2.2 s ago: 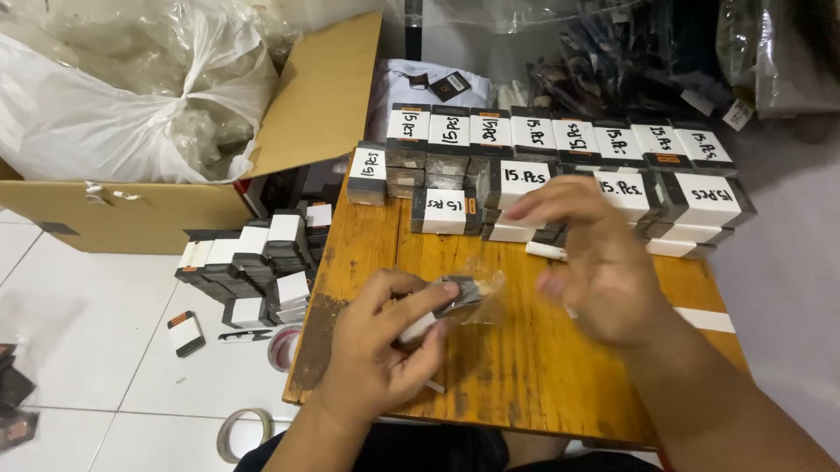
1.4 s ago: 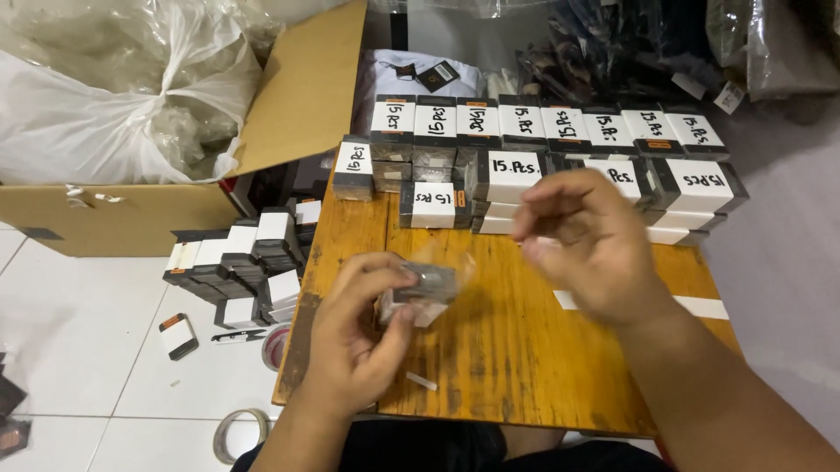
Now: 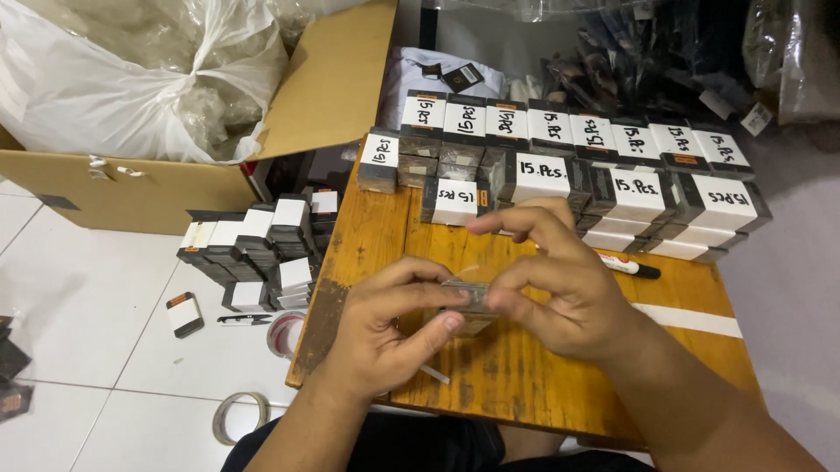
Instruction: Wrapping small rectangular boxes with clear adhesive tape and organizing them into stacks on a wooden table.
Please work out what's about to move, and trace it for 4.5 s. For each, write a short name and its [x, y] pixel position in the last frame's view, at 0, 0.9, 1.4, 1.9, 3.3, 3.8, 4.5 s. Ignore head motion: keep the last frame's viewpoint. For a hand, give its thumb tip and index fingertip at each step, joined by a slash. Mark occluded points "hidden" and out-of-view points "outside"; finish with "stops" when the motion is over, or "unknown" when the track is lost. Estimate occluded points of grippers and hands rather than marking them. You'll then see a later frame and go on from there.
left hand: [461, 315]/[470, 297] [442, 299]/[457, 284] [450, 317]/[455, 284] [445, 305]/[445, 289] [460, 301]/[455, 269] [461, 296]/[453, 252] [456, 280]/[455, 260]
right hand: [493, 299]/[489, 304] [493, 317]/[489, 284] [481, 330]/[467, 284] [473, 328]/[467, 286] [476, 301]/[497, 264] [469, 297]/[468, 282] [465, 285]/[467, 280]

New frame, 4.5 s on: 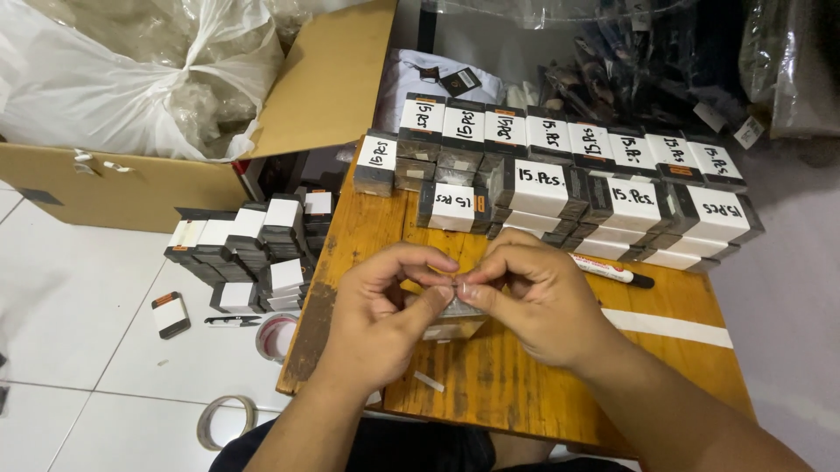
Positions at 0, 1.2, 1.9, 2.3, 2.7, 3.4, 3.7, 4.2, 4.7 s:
left hand: [453, 289]/[453, 269] [451, 290]/[452, 272] [468, 326]/[458, 309] [464, 317]/[460, 287] [458, 323]/[449, 295] [454, 317]/[449, 299] [455, 317]/[450, 299] [454, 326]/[452, 305] [453, 326]/[455, 318]
right hand: [462, 293]/[464, 289] [461, 295]/[467, 293] [460, 296]/[466, 294] [462, 295]/[467, 289] [459, 293]/[463, 287] [465, 323]/[458, 290] [470, 303]/[462, 289] [466, 302]/[460, 291] [463, 333]/[462, 298]

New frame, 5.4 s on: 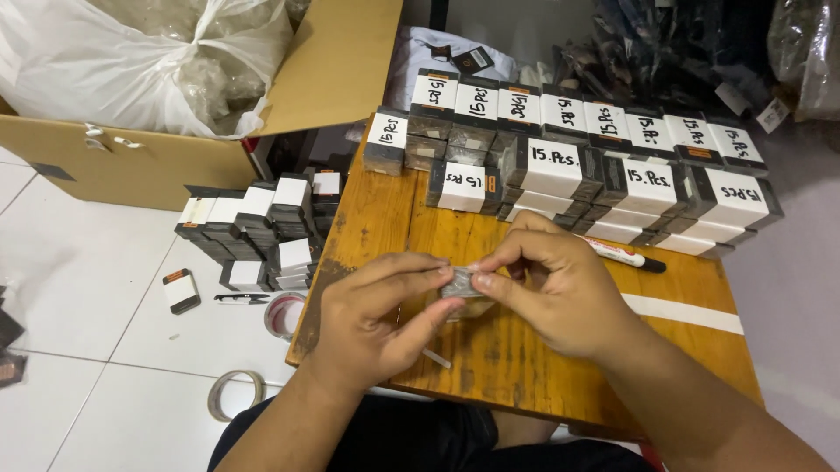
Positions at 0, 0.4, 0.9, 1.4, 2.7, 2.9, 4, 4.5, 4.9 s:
plastic-wrapped black box with white 15 pcs label: [463, 288] [459, 291] [456, 289] [453, 287] [440, 277] [448, 278] stops
left hand: [461, 304]/[451, 277] [459, 306]/[447, 289] [461, 299]/[450, 280] [455, 295]/[458, 281] [450, 302]/[446, 279] [442, 302]/[453, 285] [453, 303]/[459, 284] stops
right hand: [474, 281]/[475, 277] [479, 288]/[472, 281] [472, 286]/[471, 288] [467, 288]/[470, 293] [464, 314]/[479, 316] [605, 265]/[605, 267] [592, 297]/[579, 293] [584, 297]/[581, 290] [585, 301]/[581, 299]

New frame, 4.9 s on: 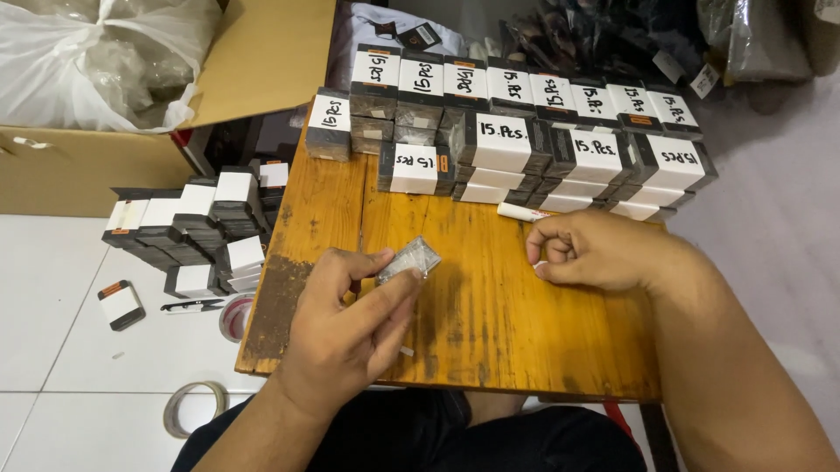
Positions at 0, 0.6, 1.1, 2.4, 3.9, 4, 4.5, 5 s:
right hand: [542, 275]/[538, 274] [540, 276]/[535, 269] [539, 275]/[541, 273] [547, 264]/[541, 272] [550, 269]/[558, 270] [556, 267]/[539, 260] [544, 266]/[546, 268] [552, 264]/[563, 266]

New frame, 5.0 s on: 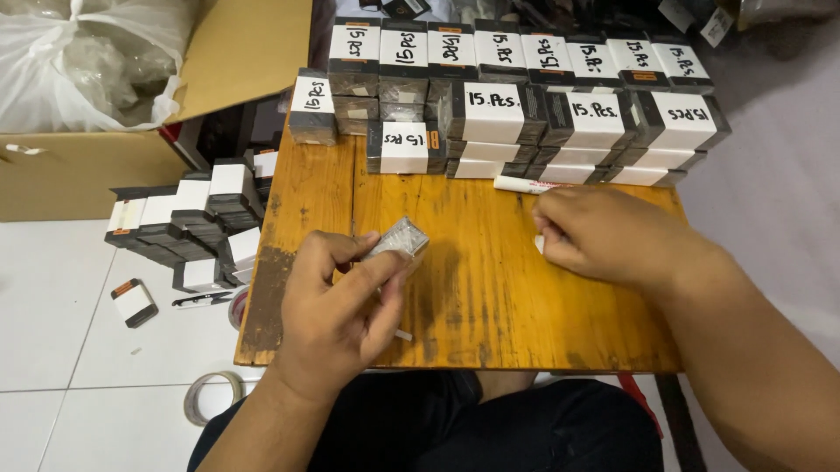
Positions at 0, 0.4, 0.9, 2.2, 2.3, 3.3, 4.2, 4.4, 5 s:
plastic-wrapped black box with white 15 pcs label: [396, 245] [395, 248] [397, 251] [380, 259] [381, 259] [384, 260] [383, 269] [384, 266] [389, 265]
small piece of white tape: [539, 244] [545, 250] [550, 243] [404, 250] [405, 253] [392, 255] [386, 265] [387, 262] [406, 250]
left hand: [394, 272]/[396, 259] [395, 277]/[397, 263] [396, 277]/[398, 263] [398, 283]/[387, 266] [399, 284]/[388, 268] [393, 280]/[374, 256] [385, 295]/[386, 270] [385, 295]/[385, 266] [405, 306]/[377, 241]
right hand: [549, 240]/[561, 242] [548, 242]/[533, 243] [554, 229]/[538, 234] [414, 251]/[421, 254] [413, 250]/[425, 260] [402, 249]/[414, 263] [403, 260]/[410, 262] [407, 262]/[413, 258] [428, 261]/[422, 249]

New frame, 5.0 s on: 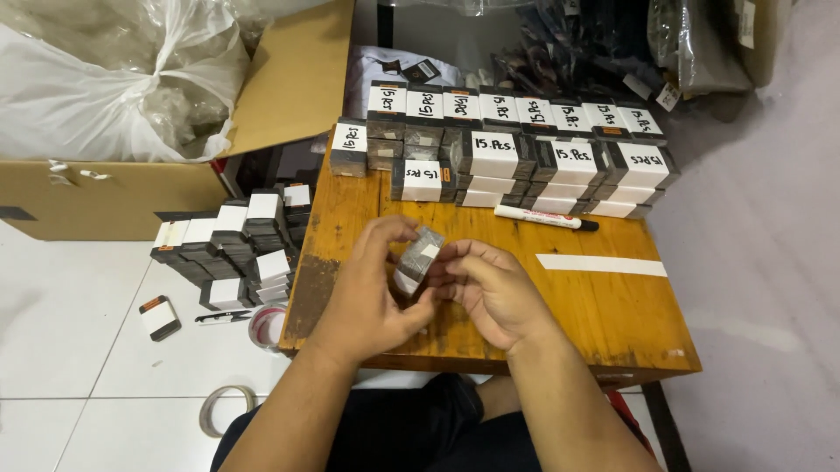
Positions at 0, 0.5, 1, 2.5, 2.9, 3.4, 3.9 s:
plastic-wrapped black box with white 15 pcs label: [416, 261] [396, 191] [406, 173] [422, 164] stops
plastic-wrapped black box with white 15 pcs label: [493, 155] [493, 155] [493, 155] [490, 153] [459, 230] [450, 262] [446, 259]
left hand: [429, 291]/[411, 237] [393, 229]/[384, 169] [402, 206]/[383, 153] [404, 187]/[402, 146] [451, 250]/[451, 214] [440, 274]/[444, 240] [432, 273]/[431, 253]
right hand: [445, 263]/[439, 254] [446, 273]/[439, 236] [437, 278]/[430, 248] [500, 176]/[512, 143] [469, 250]/[457, 214] [460, 274]/[468, 256] [461, 294]/[453, 248]

